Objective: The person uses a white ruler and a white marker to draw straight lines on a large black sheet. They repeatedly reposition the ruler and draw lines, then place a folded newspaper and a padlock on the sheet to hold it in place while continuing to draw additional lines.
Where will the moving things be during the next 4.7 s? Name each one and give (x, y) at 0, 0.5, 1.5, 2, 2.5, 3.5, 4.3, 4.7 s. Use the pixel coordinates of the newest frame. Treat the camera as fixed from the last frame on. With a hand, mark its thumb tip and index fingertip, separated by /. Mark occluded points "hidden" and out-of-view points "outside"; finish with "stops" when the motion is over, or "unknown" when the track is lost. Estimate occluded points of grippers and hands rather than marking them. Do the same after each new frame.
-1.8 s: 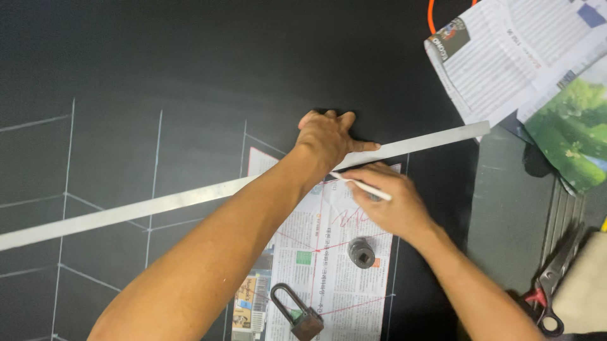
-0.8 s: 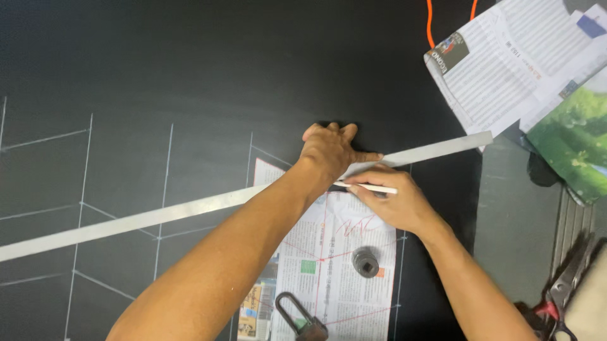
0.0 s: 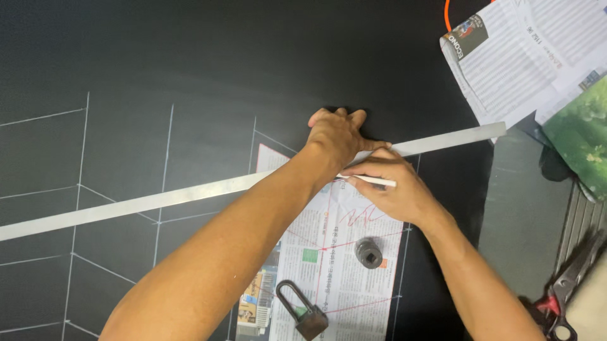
long white ruler: (239, 184) (235, 186) (215, 146) (222, 137) (224, 138) (232, 141) (275, 148) (476, 187)
white marker: (368, 179) (422, 156) (429, 249) (427, 249) (380, 203) (354, 184) (401, 172) (551, 314)
left hand: (342, 176)/(390, 146) (292, 185)/(300, 154) (250, 165)/(197, 142) (285, 174)/(210, 133) (285, 173)/(214, 129) (283, 174)/(211, 132) (275, 331)/(249, 308) outside/(254, 318)
right hand: (356, 184)/(346, 171) (399, 166)/(402, 150) (408, 247)/(408, 235) (405, 247)/(406, 238) (367, 203)/(358, 187) (338, 186)/(328, 173) (381, 209)/(386, 205) (497, 310)/(503, 306)

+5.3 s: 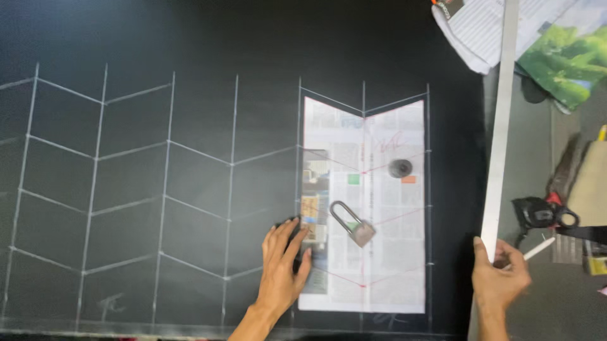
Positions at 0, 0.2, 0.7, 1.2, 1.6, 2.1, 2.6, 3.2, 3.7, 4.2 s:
long white ruler: (501, 133) (491, 126) (446, 41) stops
white marker: (534, 251) (530, 241) (364, 222) (370, 204) (367, 159) (357, 134) (351, 133) (467, 151) (479, 129) (373, 147)
notched newspaper template with red lines: (363, 210) (363, 210) (363, 210) (363, 210) (363, 210) (363, 210) (338, 196) (259, 181) (286, 193) (304, 202)
padlock: (354, 225) (354, 225) (354, 225) (344, 200) (347, 154) (344, 142) (345, 146) (450, 168) (517, 158) (517, 158)
round metal socket: (400, 169) (400, 169) (400, 169) (400, 169) (400, 169) (374, 146) (372, 144) (487, 168) (542, 153) (542, 153)
left hand: (307, 254)/(304, 231) (305, 249)/(303, 227) (305, 235)/(301, 216) (298, 234)/(296, 221) (300, 228)/(297, 210) (344, 215)/(327, 179) (351, 219)/(333, 182) (273, 203)/(253, 167) (303, 220)/(285, 181) (316, 178)/(303, 141)
right hand: (478, 244)/(493, 248) (475, 239)/(491, 243) (338, 249)/(343, 224) (346, 227)/(356, 206) (351, 181)/(353, 156) (347, 164)/(345, 137) (348, 163)/(348, 139) (442, 181)/(456, 159) (467, 149)/(460, 138) (360, 158)/(371, 138)

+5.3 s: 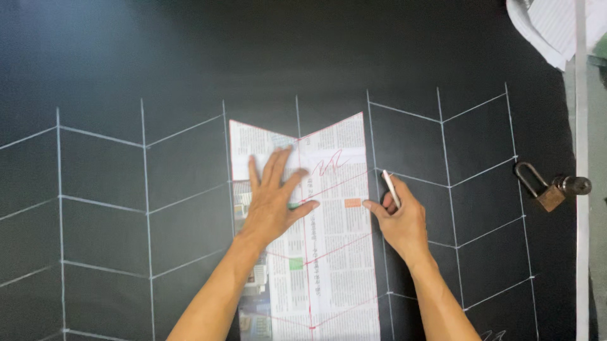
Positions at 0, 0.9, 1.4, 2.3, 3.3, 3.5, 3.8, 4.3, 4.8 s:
white marker: (392, 189) (388, 187) (388, 187) (389, 186) (388, 185) (389, 185) (514, 187) (543, 199) (553, 190)
notched newspaper template with red lines: (305, 242) (303, 233) (305, 233) stops
padlock: (543, 189) (543, 189) (543, 189) (543, 189) (543, 189) (543, 189) (543, 189) (529, 184) (526, 181)
left hand: (315, 206)/(305, 171) (317, 206)/(301, 151) stops
right hand: (366, 205)/(384, 174) (364, 202)/(382, 173) (365, 202)/(383, 173) (365, 200)/(382, 172) (365, 200)/(383, 170) (365, 200)/(384, 172) (488, 186)/(501, 186) (524, 198)/(542, 198) (537, 194)/(558, 199)

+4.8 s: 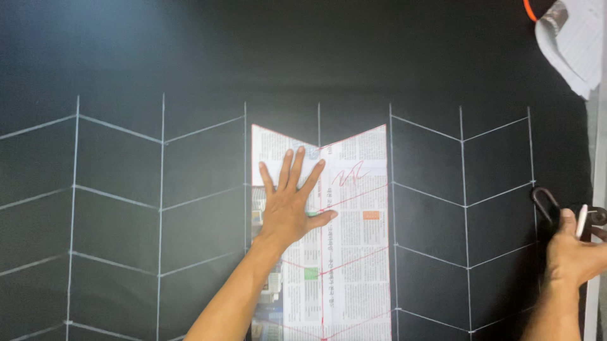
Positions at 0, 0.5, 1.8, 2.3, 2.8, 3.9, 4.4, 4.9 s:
long white ruler: (600, 185) (600, 185) (600, 185) (600, 185) (600, 185) outside outside (551, 114)
white marker: (581, 222) (575, 212) (374, 182) (372, 215) (337, 243) (602, 259) outside outside
padlock: (552, 210) (552, 203) (360, 186) (349, 228) (333, 275) outside stops
round metal socket: (597, 217) (594, 210) (378, 170) (381, 207) stops
left hand: (336, 221)/(322, 163) (337, 218)/(322, 160) (335, 221)/(320, 159) (312, 200)/(308, 154) (302, 195)/(309, 160) (291, 182)/(287, 166) (289, 187)/(287, 171) (291, 181)/(289, 172)
right hand: (564, 225)/(587, 231) (552, 207)/(597, 218) (372, 194)/(370, 161) (359, 227)/(376, 186) (325, 253)/(337, 213) (581, 256)/(595, 263) (601, 257)/outside (597, 245)/outside

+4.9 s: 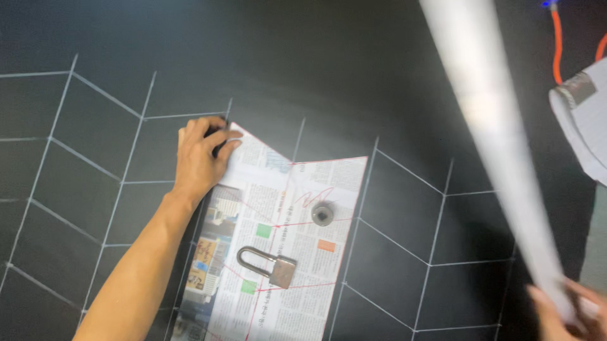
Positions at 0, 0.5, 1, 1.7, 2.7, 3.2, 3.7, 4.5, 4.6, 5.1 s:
long white ruler: (498, 152) (332, 158) (325, 157) (325, 156) (325, 153) (324, 154) (323, 154) (322, 154) (322, 154) (327, 144)
white marker: (588, 308) (443, 242) (432, 234) (434, 236) (436, 234) (436, 237) (435, 237) (434, 237) (435, 233) (426, 179)
left hand: (237, 146)/(237, 136) (247, 145)/(205, 76) (248, 139)/(226, 81) (247, 141)/(226, 83) (248, 139)/(226, 81) (248, 139)/(226, 81) (248, 139)/(225, 80) (248, 140)/(226, 79) (247, 139)/(225, 79) (260, 136)/(238, 81)
right hand: (528, 298)/(549, 291) (425, 243)/(432, 222) (425, 242)/(430, 222) (429, 238)/(432, 222) (431, 236)/(434, 220) (430, 238)/(434, 221) (429, 238)/(434, 222) (429, 238)/(434, 221) (428, 238)/(433, 221) (433, 202)/(434, 176)

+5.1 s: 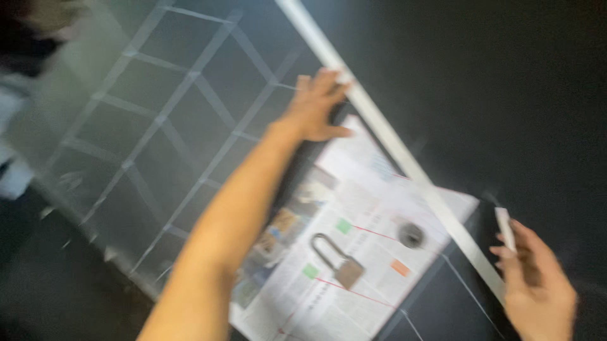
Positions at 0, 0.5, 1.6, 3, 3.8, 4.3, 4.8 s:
long white ruler: (408, 166) (400, 157) (398, 164) (335, 78) (399, 175) (388, 179) (372, 158)
white marker: (506, 230) (473, 183) (418, 186) (361, 115) (482, 245) (500, 245) (496, 177)
left hand: (348, 137)/(348, 83) (347, 139)/(352, 84) (339, 140)/(342, 80) (340, 141)/(344, 82) (334, 142)/(339, 85) (340, 132)/(338, 126) (310, 152)/(304, 144)
right hand: (507, 254)/(515, 230) (457, 196)/(464, 177) (409, 188)/(406, 175) (355, 118)/(355, 109) (445, 249)/(459, 233) (465, 254)/(466, 246) (474, 186)/(471, 176)

